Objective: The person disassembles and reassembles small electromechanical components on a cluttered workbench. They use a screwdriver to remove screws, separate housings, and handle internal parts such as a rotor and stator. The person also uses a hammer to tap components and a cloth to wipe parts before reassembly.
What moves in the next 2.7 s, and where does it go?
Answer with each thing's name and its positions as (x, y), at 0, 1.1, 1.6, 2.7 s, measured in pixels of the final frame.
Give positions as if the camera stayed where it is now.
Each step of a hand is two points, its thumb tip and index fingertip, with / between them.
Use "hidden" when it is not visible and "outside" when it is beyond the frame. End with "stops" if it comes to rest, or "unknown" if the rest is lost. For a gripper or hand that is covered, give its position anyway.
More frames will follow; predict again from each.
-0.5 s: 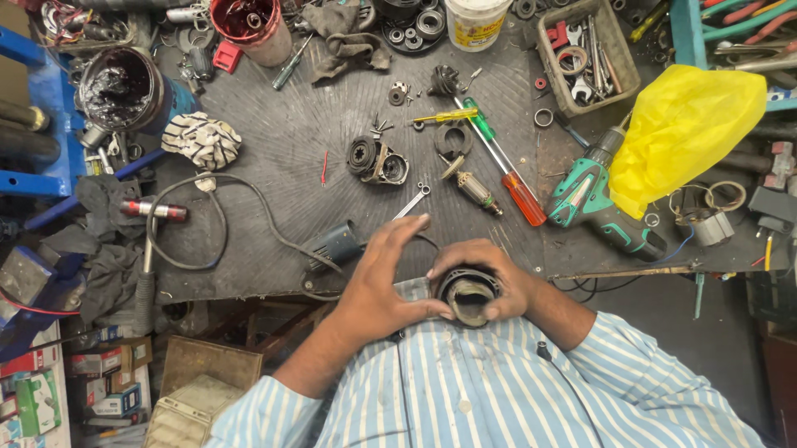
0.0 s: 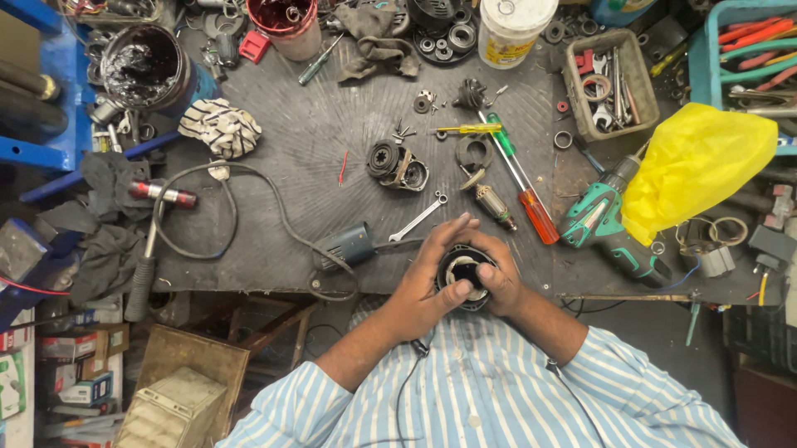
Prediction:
black cylindrical motor housing with grey ring: (464, 275) (432, 304) (430, 308) (493, 247)
left hand: (469, 289)/(462, 217) (424, 343)/(447, 300) (412, 336)/(420, 317) (472, 265)/(489, 242)
right hand: (485, 272)/(448, 249) (481, 281)/(424, 273) (446, 277)/(408, 280) (514, 260)/(490, 211)

